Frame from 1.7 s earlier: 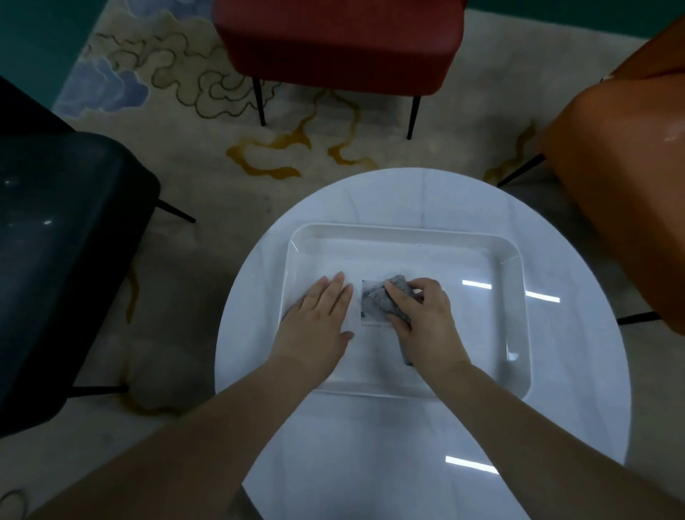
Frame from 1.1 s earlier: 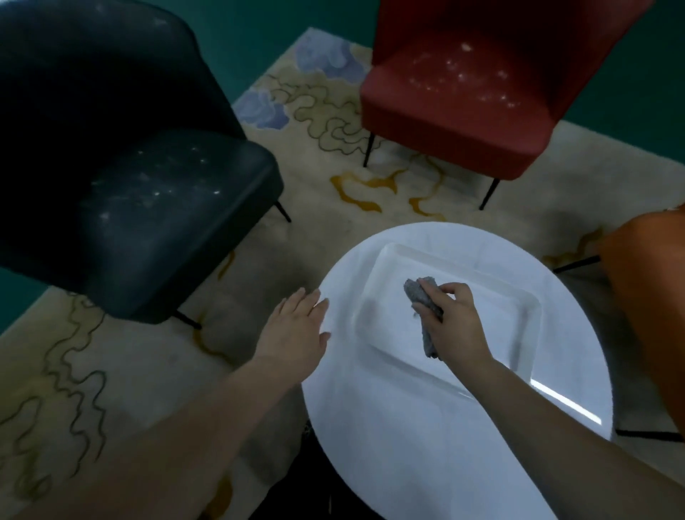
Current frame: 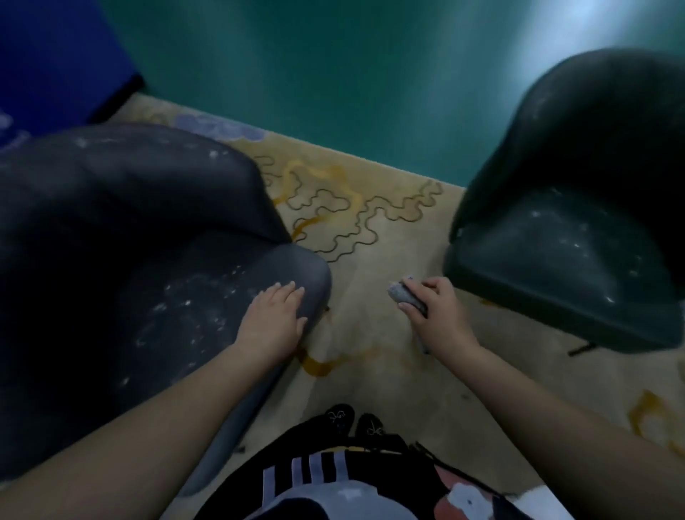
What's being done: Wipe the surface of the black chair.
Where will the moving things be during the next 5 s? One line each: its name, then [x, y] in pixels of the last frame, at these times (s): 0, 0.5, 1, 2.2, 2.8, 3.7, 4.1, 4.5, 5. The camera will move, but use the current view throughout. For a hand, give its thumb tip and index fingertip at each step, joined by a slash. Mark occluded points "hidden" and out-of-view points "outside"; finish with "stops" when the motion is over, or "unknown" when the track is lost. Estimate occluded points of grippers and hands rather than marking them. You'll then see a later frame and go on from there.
gray cleaning cloth: [406, 298] [275, 319] [195, 334] [109, 388] [121, 380] [135, 404] [148, 413] [164, 389] [170, 371]
left hand: [306, 312]/[300, 280] [182, 400]/[154, 379] [128, 424]/[99, 411] [140, 412]/[116, 412] [135, 420]/[113, 415] [164, 416]/[119, 423] [171, 416]/[124, 425] [178, 409]/[131, 415] [186, 407]/[138, 412]
right hand: [402, 301]/[404, 276] [279, 326]/[266, 302] [202, 340]/[189, 320] [117, 385]/[101, 387] [130, 375]/[115, 379] [143, 401]/[131, 406] [148, 410]/[145, 418] [173, 395]/[169, 392] [178, 367]/[165, 375]

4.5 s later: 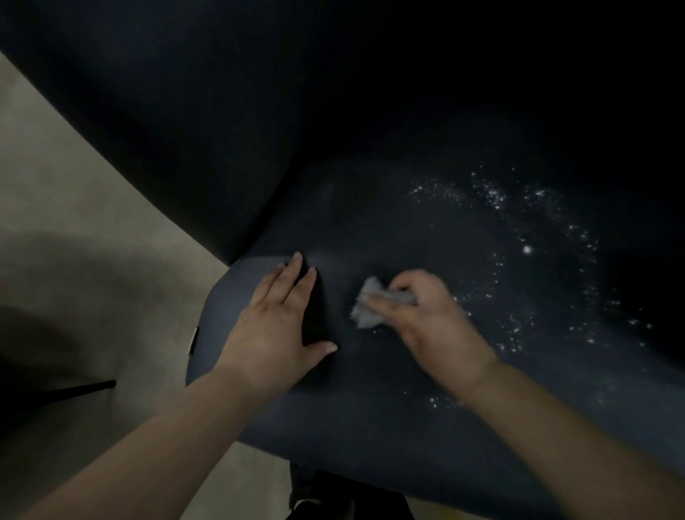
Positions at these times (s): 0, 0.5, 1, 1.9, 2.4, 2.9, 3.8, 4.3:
gray cleaning cloth: [377, 302] [407, 292] [399, 280] [455, 197] [439, 174] [470, 205] [565, 187] [562, 173]
left hand: [341, 340]/[314, 253] [347, 352]/[322, 265] [363, 332]/[339, 251] [403, 259]/[370, 190] [411, 247]/[375, 179] [455, 228]/[423, 162] [484, 235]/[463, 168] [495, 243]/[487, 173]
right hand: [368, 326]/[369, 308] [415, 301]/[398, 284] [409, 293]/[393, 271] [460, 211]/[452, 186] [444, 187]/[432, 168] [485, 220]/[466, 200] [573, 200]/[558, 181] [565, 191]/[560, 167]

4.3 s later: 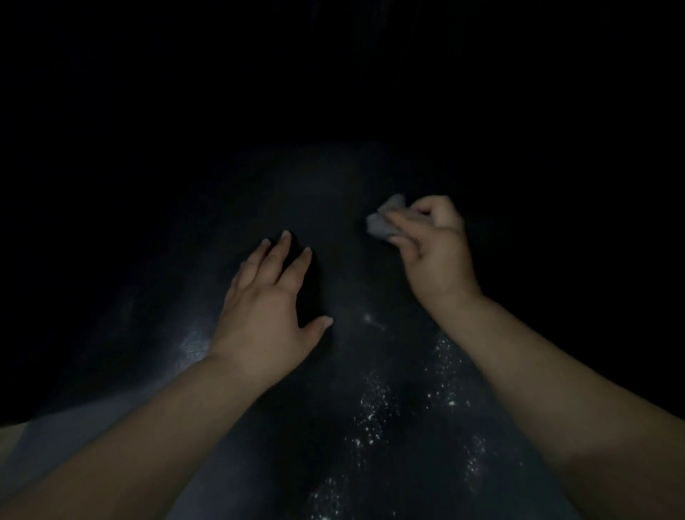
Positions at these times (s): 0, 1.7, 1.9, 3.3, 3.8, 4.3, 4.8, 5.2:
gray cleaning cloth: [391, 219] [383, 312] [380, 314] [461, 366] [457, 358] [534, 300] [457, 283] [450, 361]
left hand: [333, 317]/[308, 240] [336, 344]/[327, 266] [338, 346]/[328, 266] [362, 346]/[356, 267] [366, 347]/[364, 269] [377, 338]/[378, 260] [372, 335]/[379, 260] [344, 359]/[353, 288]
right hand: [398, 238]/[387, 212] [396, 319]/[382, 297] [391, 322]/[370, 302] [461, 381]/[459, 357] [457, 368]/[457, 352] [537, 306]/[546, 298] [463, 297]/[450, 275] [459, 377]/[454, 350]

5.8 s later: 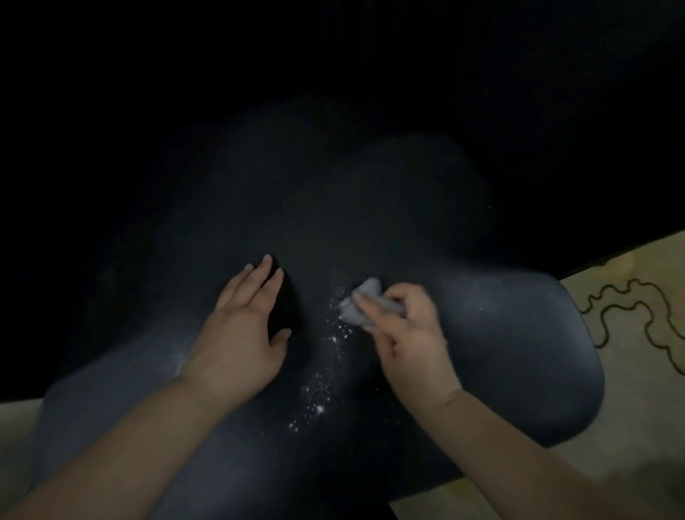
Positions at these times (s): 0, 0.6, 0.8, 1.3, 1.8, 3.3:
gray cleaning cloth: [365, 303] [347, 257] [325, 321] [311, 322] [323, 334] [266, 407]
left hand: [291, 323]/[278, 257] [279, 339]/[264, 274] [274, 342]/[259, 276] [268, 345]/[252, 279] [244, 384]/[233, 308] [227, 463]/[224, 360]
right hand: [370, 317]/[355, 295] [352, 271]/[340, 250] [338, 333]/[318, 308] [328, 337]/[299, 313] [341, 350]/[321, 326] [286, 422]/[259, 397]

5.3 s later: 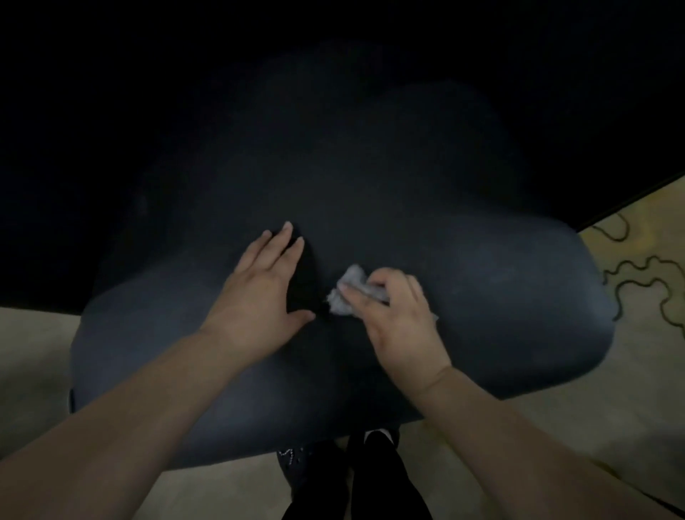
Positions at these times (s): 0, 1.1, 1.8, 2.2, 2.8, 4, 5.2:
gray cleaning cloth: [352, 293] [454, 196] [303, 300] [326, 308] [299, 241] [194, 255] hidden
left hand: [316, 310]/[300, 230] [350, 291]/[342, 217] [250, 292]/[254, 233] [230, 308]/[229, 252] [212, 312]/[203, 263] [175, 338]/[159, 291] unknown
right hand: [365, 298]/[348, 276] [453, 210]/[447, 190] [297, 314]/[287, 285] [337, 327]/[325, 298] [307, 258]/[293, 229] [192, 279]/[197, 272] unknown

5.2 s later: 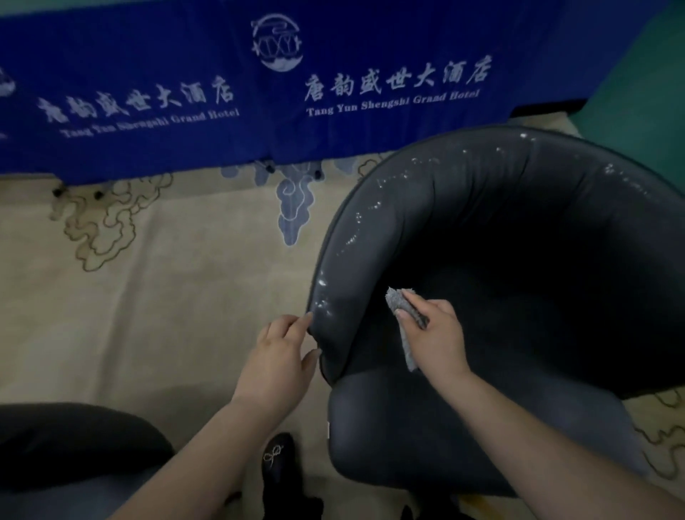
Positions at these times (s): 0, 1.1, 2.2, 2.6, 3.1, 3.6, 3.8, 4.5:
gray cleaning cloth: [405, 316] [361, 295] [343, 293] [351, 289] [339, 281] [327, 268] [344, 267] [359, 247]
left hand: [316, 347]/[308, 309] [311, 260]/[322, 223] [325, 257]/[342, 215] [325, 257]/[343, 216] [326, 256]/[343, 216] [323, 252]/[343, 216] [323, 248]/[341, 209] [325, 253]/[344, 203]
right hand: [401, 310]/[405, 290] [362, 288]/[378, 275] [343, 290]/[359, 282] [356, 285]/[370, 279] [338, 288]/[349, 271] [325, 275]/[333, 257] [342, 273]/[353, 256] [358, 249]/[371, 235]

